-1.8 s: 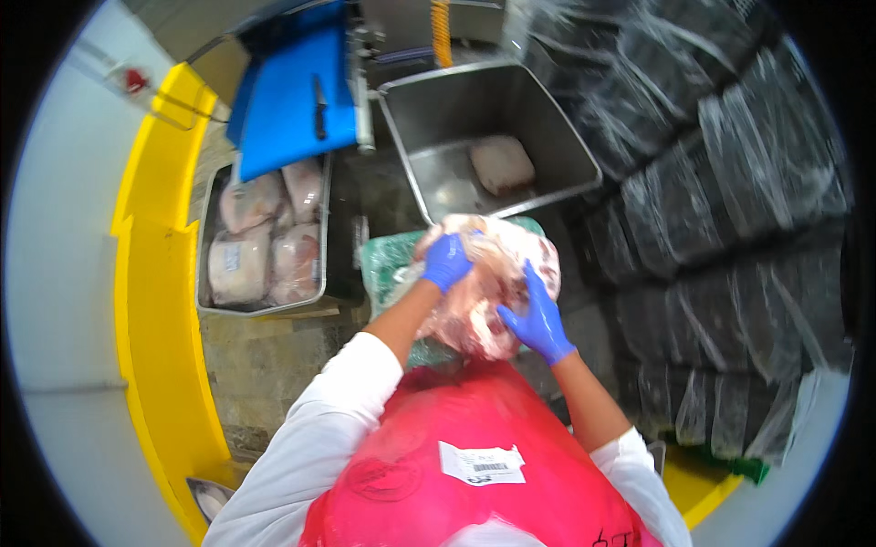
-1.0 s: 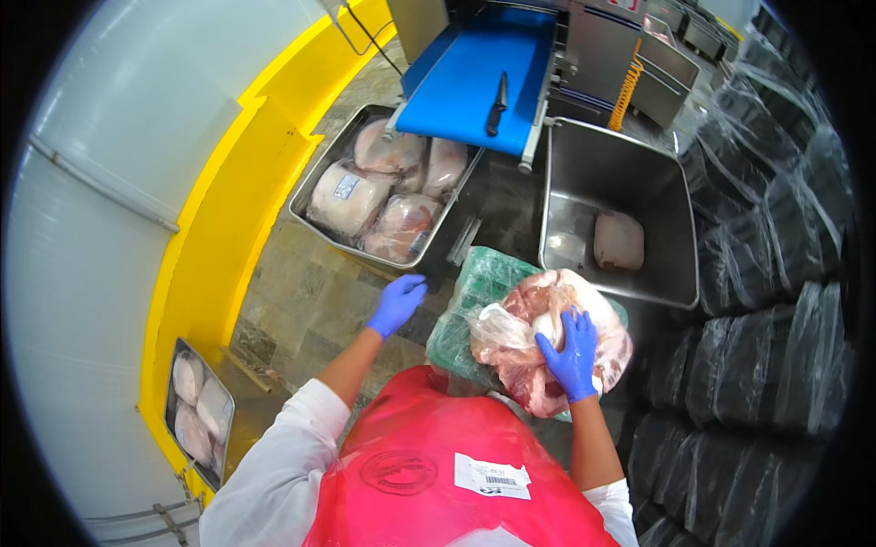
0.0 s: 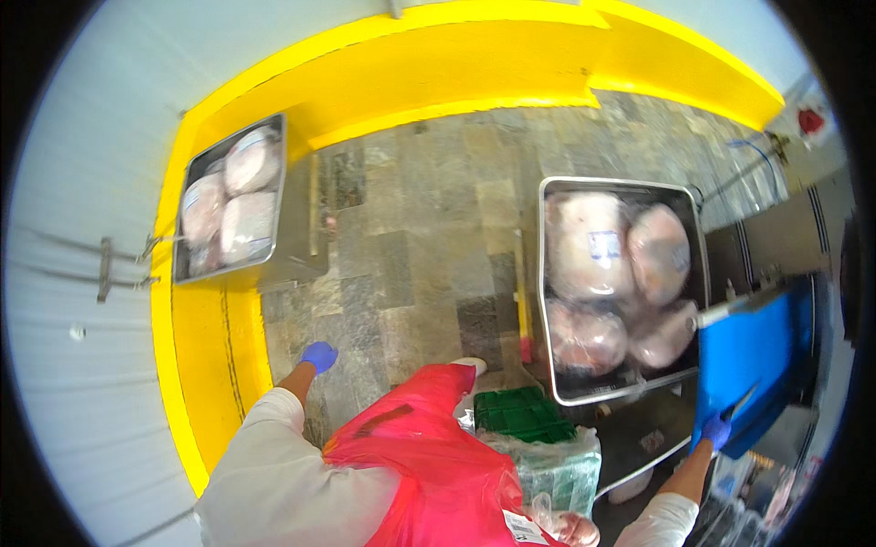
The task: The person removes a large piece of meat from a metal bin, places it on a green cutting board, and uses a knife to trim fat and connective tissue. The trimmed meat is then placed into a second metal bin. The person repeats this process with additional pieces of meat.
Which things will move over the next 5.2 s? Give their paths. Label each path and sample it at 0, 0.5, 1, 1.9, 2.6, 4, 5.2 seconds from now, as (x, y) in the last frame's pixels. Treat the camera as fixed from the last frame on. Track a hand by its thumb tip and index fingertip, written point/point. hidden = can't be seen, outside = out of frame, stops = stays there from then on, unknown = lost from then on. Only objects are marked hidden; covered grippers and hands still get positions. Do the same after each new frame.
black-handled knife: (735, 409) (695, 427) (574, 471) (469, 507) hidden hidden (367, 540)
left hand: (338, 353)/(329, 354) (321, 386)/(316, 388) (267, 381)/(263, 378) (146, 239)/(150, 238) (161, 231)/(163, 234) (156, 233)/(157, 237) (342, 335)/(356, 304)
right hand: (718, 408)/(720, 418) (685, 421)/(683, 428) (545, 478)/(540, 488) (419, 481)/(411, 491) (401, 506)/(392, 514) (405, 509)/(398, 518) (348, 523)/(347, 524)

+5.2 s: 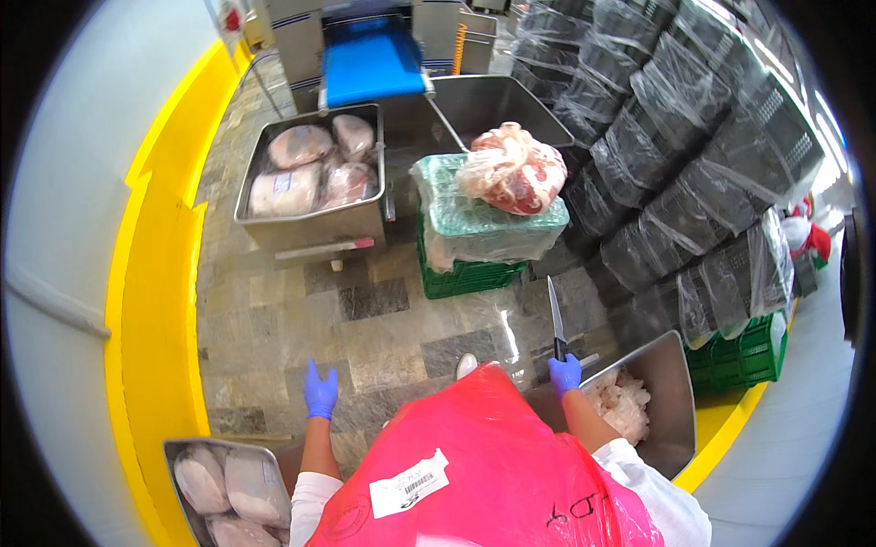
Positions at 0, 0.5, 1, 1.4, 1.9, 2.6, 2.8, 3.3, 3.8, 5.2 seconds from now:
black-handled knife: (557, 325) (579, 298) (586, 196) (583, 155) (587, 186) (589, 182) (584, 169) (581, 193) (571, 228) (576, 197)
left hand: (339, 370)/(314, 358) (439, 265)/(411, 242) (538, 162)/(511, 134) (528, 160)/(509, 146) (522, 164)/(505, 149) stops
right hand: (556, 359)/(560, 363) (576, 329)/(579, 330) (603, 224)/(604, 208) (612, 159)/(605, 157) (615, 203)/(606, 190) (625, 199)/(616, 187) (618, 179)/(609, 170) (615, 207)/(602, 191) (596, 255)/(591, 236) (608, 214)/(594, 198)

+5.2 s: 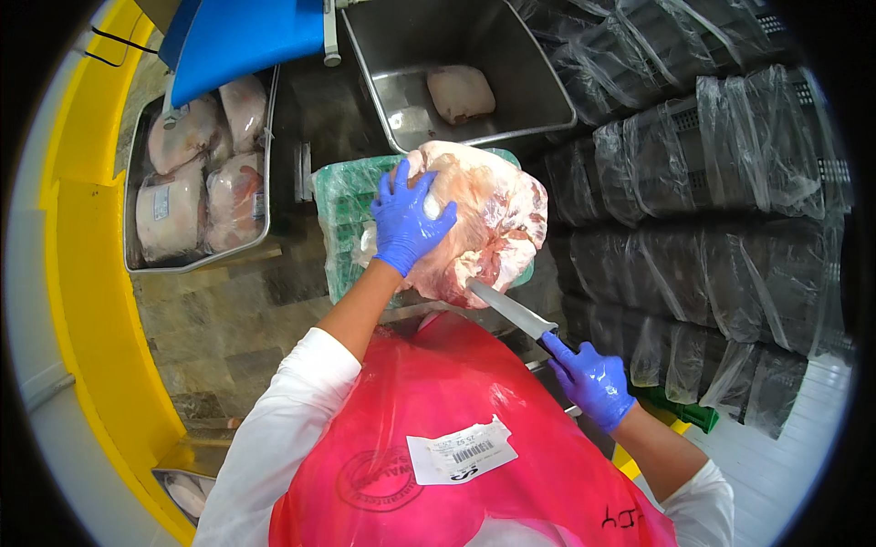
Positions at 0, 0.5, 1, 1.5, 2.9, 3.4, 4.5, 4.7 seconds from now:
black-handled knife: (521, 317) (504, 308) (539, 327) (562, 304) (542, 315) (547, 317) (531, 311) (527, 313)
left hand: (451, 210)/(432, 175) (446, 204)/(428, 171) (446, 197)/(423, 166) (452, 203)/(432, 171) (459, 211)/(438, 217) (460, 237)/(446, 237) (448, 222)/(438, 233) (443, 217)/(434, 227)
right hand: (557, 367)/(547, 336) (525, 343)/(523, 324) (564, 380)/(566, 356) (600, 340)/(593, 316) (567, 359)/(569, 334) (581, 370)/(581, 340) (554, 357)/(555, 330) (545, 360)/(547, 333)

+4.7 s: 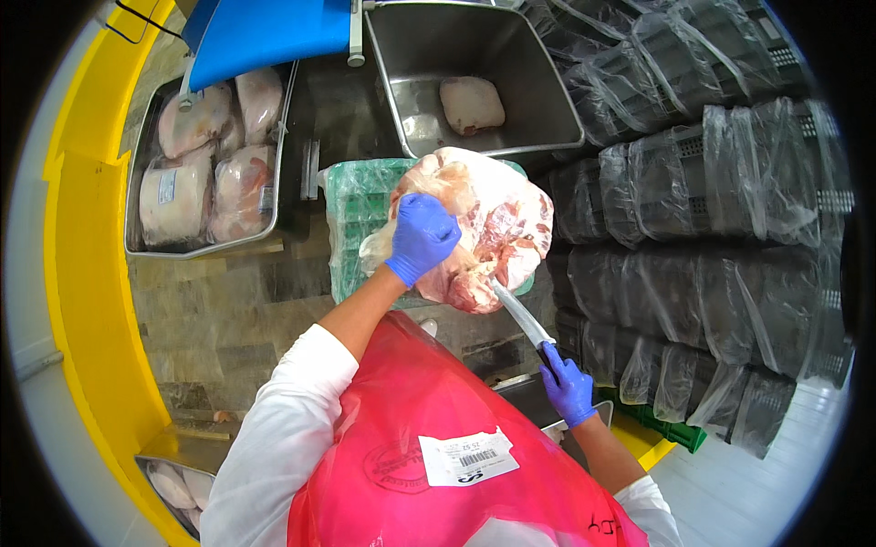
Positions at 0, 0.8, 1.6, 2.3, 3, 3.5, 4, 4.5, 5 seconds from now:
black-handled knife: (528, 324) (528, 329) (520, 330) (558, 335) (534, 327) (533, 326) (539, 319) (530, 327) (546, 340)
left hand: (456, 224)/(446, 234) (461, 230)/(447, 236) (450, 219)/(439, 231) (452, 219)/(441, 226) (444, 221)/(433, 235) (444, 226)/(433, 238) (441, 223)/(431, 237) (439, 221)/(429, 236) (457, 255)/(448, 249)
right hand: (544, 371)/(547, 344) (567, 389)/(564, 351) (532, 368)/(532, 346) (587, 385)/(583, 356) (561, 371)/(555, 345) (551, 369)/(550, 346) (568, 366)/(559, 339) (542, 363)/(541, 341) (562, 390)/(569, 363)

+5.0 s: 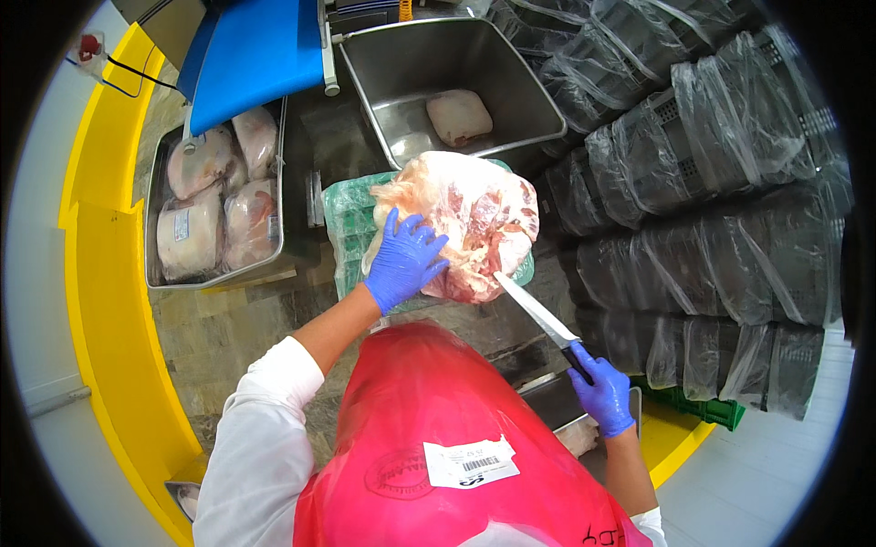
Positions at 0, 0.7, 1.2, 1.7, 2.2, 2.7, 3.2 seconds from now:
black-handled knife: (547, 323) (532, 267) (515, 255) (526, 261) (545, 346) (518, 344) (506, 340)
clear plastic meat wrapper: (402, 222) (398, 231) (361, 258) (359, 268) (357, 269) stops
left hand: (445, 249)/(435, 244) (454, 266)/(443, 266) (417, 279)/(406, 287) (416, 306)/(406, 277) (391, 282)/(384, 267) (401, 244)/(379, 204) (449, 200)/(426, 163)
right hand: (571, 372)/(574, 343) (571, 296)/(569, 280) (543, 278)/(545, 272) (559, 289)/(562, 268) (576, 407)/(581, 374) (548, 401)/(547, 371) (530, 396)/(529, 362)

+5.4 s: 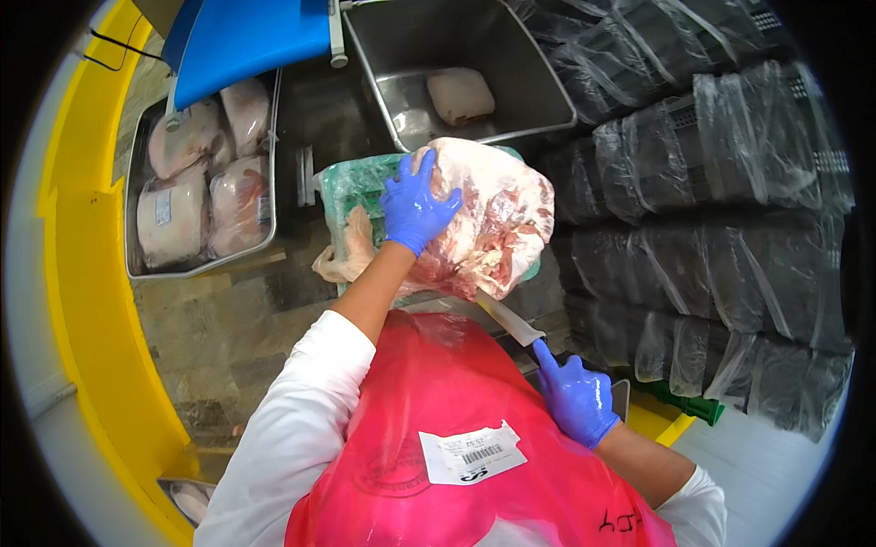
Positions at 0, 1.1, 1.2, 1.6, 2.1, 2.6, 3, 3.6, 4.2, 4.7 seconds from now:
black-handled knife: (519, 328) (548, 336) (560, 339) (556, 313) (535, 304) (534, 296) (538, 297) (551, 286) (536, 271) (539, 264)
left hand: (456, 195)/(427, 153) (442, 185)/(413, 146) (445, 186)/(417, 146) (451, 187)/(423, 147) (451, 190)/(421, 149) (452, 181)/(421, 145) (455, 176)/(423, 141) (443, 180)/(408, 152) (438, 178)/(404, 150) (436, 177)/(403, 150)
right hand: (547, 375)/(543, 343) (576, 378)/(575, 352) (588, 386)/(587, 359) (596, 356)/(590, 328) (572, 342)/(560, 312) (566, 324)/(560, 301) (570, 330)/(566, 304) (589, 306)/(592, 296) (572, 280)/(574, 272) (573, 271)/(575, 263)

